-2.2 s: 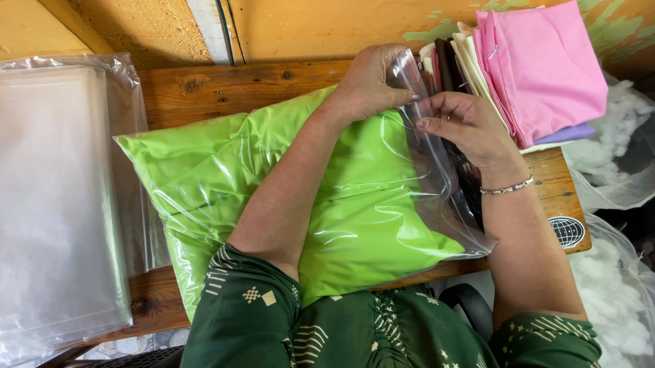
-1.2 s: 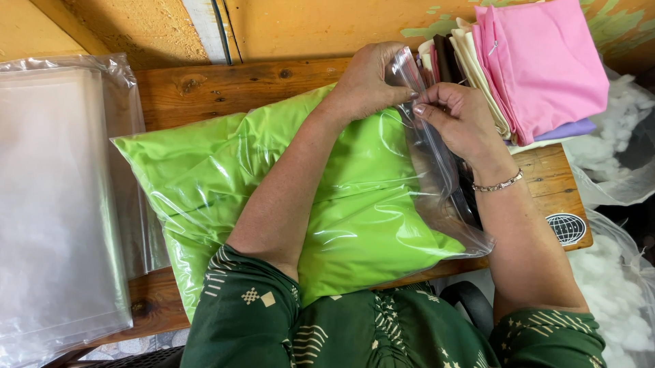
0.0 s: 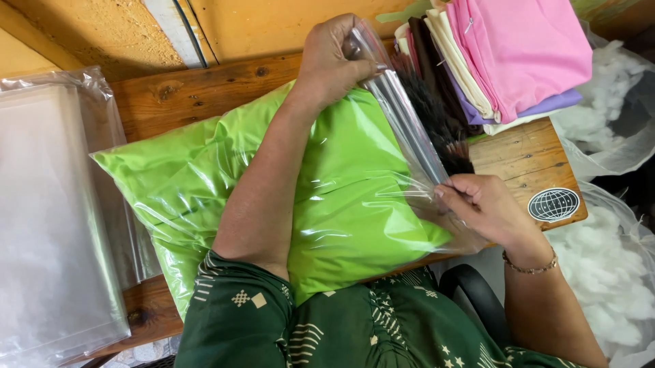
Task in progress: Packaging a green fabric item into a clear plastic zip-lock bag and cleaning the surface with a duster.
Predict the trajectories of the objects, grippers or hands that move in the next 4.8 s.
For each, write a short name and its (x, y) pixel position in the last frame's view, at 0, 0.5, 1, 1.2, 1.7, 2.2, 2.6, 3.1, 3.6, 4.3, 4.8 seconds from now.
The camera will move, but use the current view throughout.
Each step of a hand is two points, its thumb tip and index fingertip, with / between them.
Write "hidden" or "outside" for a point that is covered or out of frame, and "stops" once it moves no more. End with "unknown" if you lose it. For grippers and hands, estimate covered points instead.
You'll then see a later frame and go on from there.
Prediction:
green cushion in clear zip-lock bag: (278, 192) (285, 198) (284, 192) (280, 189) (278, 194) (264, 191) stops
left hand: (381, 67)/(372, 49) (380, 72)/(369, 54) (422, 79)/(428, 51) (428, 169)/(437, 136) (420, 214)/(404, 194) (407, 202)/(393, 200) (417, 199)/(411, 185) (417, 204)/(406, 173) (432, 225)/(412, 175) stops
right hand: (439, 191)/(450, 211) (451, 226)/(466, 246) (430, 210)/(438, 189) (444, 220)/(448, 209) (454, 219)/(454, 220) (418, 235)/(423, 231) (436, 207)/(447, 186) (445, 206)/(448, 195) (451, 224)/(450, 227) (451, 228)/(449, 232) (448, 232)/(448, 230)

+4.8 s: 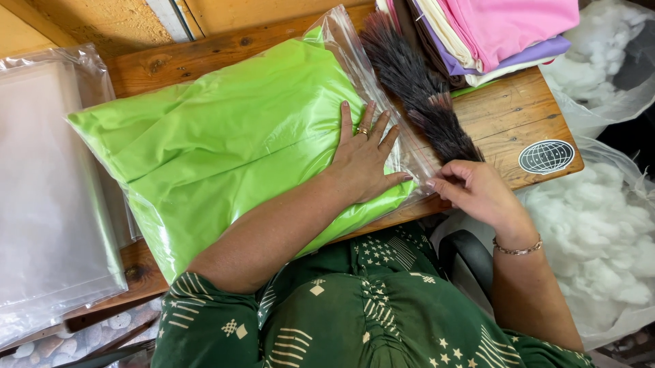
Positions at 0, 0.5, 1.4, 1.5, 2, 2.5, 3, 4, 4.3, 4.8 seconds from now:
left hand: (413, 176)/(396, 128) (411, 176)/(396, 129) (410, 174)/(395, 128) (408, 175)/(396, 128) (411, 174)/(396, 127) (411, 176)/(401, 116) (414, 177)/(403, 109) (412, 178)/(402, 103) stops
right hand: (432, 184)/(432, 183) (422, 163)/(421, 163) (413, 155)/(414, 154) (412, 156)/(414, 154) (410, 146)/(410, 147) (404, 141)/(407, 139) (399, 125)/(403, 132) (393, 107)/(395, 121) (396, 113)/(397, 118) (387, 101)/(389, 101)

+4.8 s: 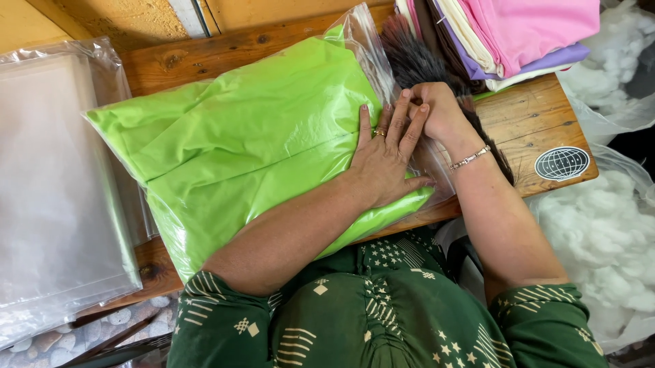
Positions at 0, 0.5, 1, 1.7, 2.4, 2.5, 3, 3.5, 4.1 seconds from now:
green cushion in clear zip-lock bag: (262, 147) (261, 148) (261, 148) (262, 151) (266, 154) (268, 154) (273, 157) (273, 160) (275, 163)
left hand: (433, 183)/(427, 105) (435, 184)/(430, 106) (434, 184)/(433, 109) (436, 185)/(433, 111) (437, 185)/(434, 111) (436, 184)/(434, 110) (435, 185)/(435, 110) (444, 177)/(434, 105) (413, 174)/(391, 151)
right hand: (403, 103)/(405, 103) (395, 92)/(396, 92) (388, 92)/(391, 90) (377, 80)/(380, 81) (371, 67)/(372, 73) (372, 64)/(377, 70) (382, 65)/(380, 68) (384, 59)/(382, 62) (372, 85)/(372, 88)

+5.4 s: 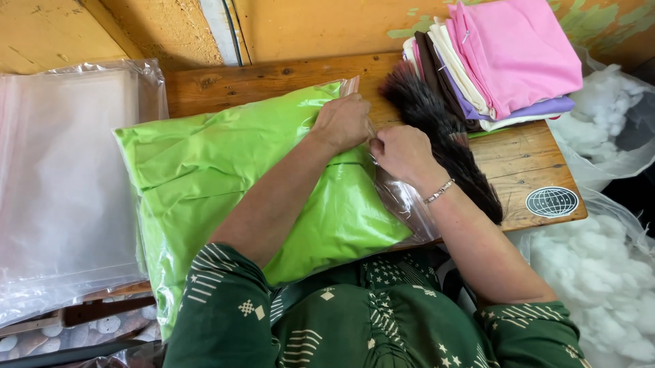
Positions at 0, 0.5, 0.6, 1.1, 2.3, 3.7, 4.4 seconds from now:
green cushion in clear zip-lock bag: (261, 194) (259, 192) (259, 190) (255, 188) (259, 189) (305, 194) (305, 172)
dark feather duster: (442, 138) (442, 138) (442, 138) (442, 138) (442, 138) (438, 130) (318, 130)
left hand: (367, 120)/(363, 123) (356, 120)/(361, 120) (359, 120)/(364, 119) (357, 121)/(366, 124) (383, 133)/(364, 105) (411, 104)/(398, 52) (386, 239)/(373, 194)
right hand: (373, 144)/(385, 150) (423, 213)/(441, 230) (432, 232)/(448, 246) (432, 237)/(445, 245) (374, 228)/(391, 182) (453, 181)/(461, 167) (412, 217)/(396, 193)

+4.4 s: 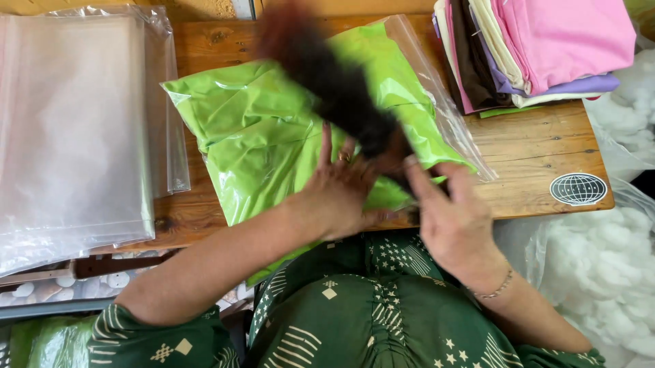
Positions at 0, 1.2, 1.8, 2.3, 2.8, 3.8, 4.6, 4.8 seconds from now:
green cushion in clear zip-lock bag: (319, 138) (316, 130) (322, 120) (324, 124) (318, 131) (322, 146) (325, 72) (310, 7)
dark feather duster: (336, 94) (282, 155) (346, 152) (357, 164) (384, 96) (442, 78) (486, 1) (600, 52)
left hand: (401, 214)/(389, 167) (317, 199)/(269, 140) (311, 173)/(254, 120) (330, 196)/(303, 132) (320, 205)/(298, 142) (264, 173)/(223, 129) (216, 89)/(150, 47) (135, 115)/(33, 46)
right hand: (430, 194)/(416, 167) (378, 179)/(358, 151) (427, 203)/(421, 180) (448, 212)/(436, 186) (450, 183)/(447, 163) (465, 144)/(473, 126) outside (638, 18)/(611, 38)

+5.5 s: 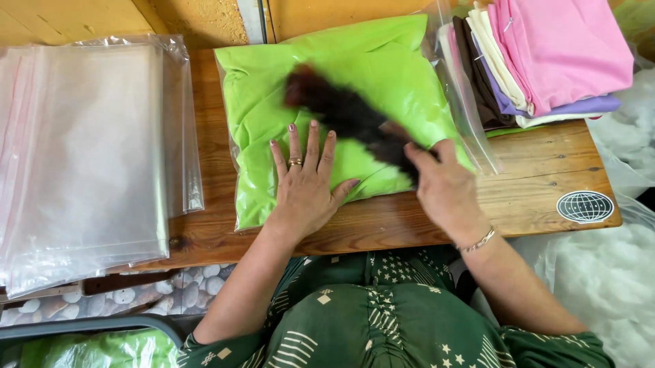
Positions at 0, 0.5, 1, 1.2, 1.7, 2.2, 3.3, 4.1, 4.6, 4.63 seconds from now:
green cushion in clear zip-lock bag: (343, 118) (345, 119) (343, 123) (341, 123) (347, 123) (350, 120) (347, 145) (354, 145) (338, 164) (338, 164)
dark feather duster: (350, 117) (298, 174) (286, 97) (288, 108) (310, 138) (331, 148) (445, 90) (401, 134) (348, 155) (355, 148)
left hand: (357, 178)/(328, 142) (362, 190)/(348, 169) (359, 192)/(343, 155) (358, 193)/(343, 155) (354, 194)/(343, 147) (349, 192)/(311, 127) (387, 240)/(376, 179) (352, 186)/(317, 139) (350, 203)/(311, 147) (352, 202)/(315, 148)
right hand: (426, 164)/(413, 149) (384, 180)/(361, 167) (372, 136)/(354, 123) (361, 120)/(351, 116) (393, 177)/(378, 156) (414, 202)/(400, 181) (485, 160)/(483, 133) (471, 209)/(463, 186) (426, 200)/(408, 182) (425, 195)/(409, 177)

